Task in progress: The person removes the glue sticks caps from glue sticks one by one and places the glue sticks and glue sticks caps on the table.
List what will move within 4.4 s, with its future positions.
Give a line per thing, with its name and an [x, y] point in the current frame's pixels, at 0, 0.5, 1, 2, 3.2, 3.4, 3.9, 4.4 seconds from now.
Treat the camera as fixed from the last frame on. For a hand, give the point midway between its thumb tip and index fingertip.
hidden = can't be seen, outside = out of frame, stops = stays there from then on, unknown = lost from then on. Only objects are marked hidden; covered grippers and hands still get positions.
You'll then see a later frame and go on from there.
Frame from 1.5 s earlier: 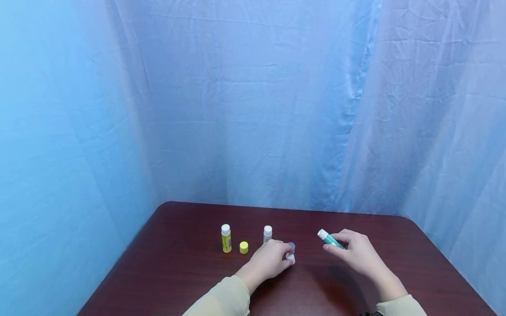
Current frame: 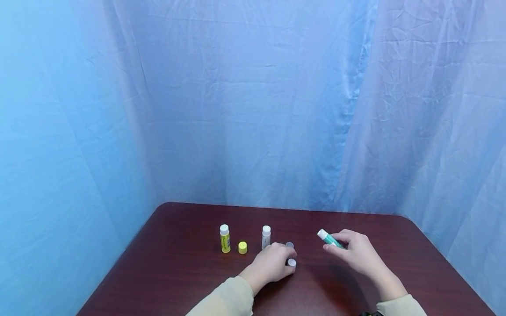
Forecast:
green and white glue stick: [330, 240] [330, 238] [323, 237] [303, 242] [277, 248] [273, 249] [267, 254] [265, 255]
left hand: [296, 262] [293, 252] [279, 245] [259, 246] [249, 253] stops
right hand: [325, 244] [325, 240] [319, 242] [303, 246] [277, 253] [274, 254] [267, 257] [265, 259]

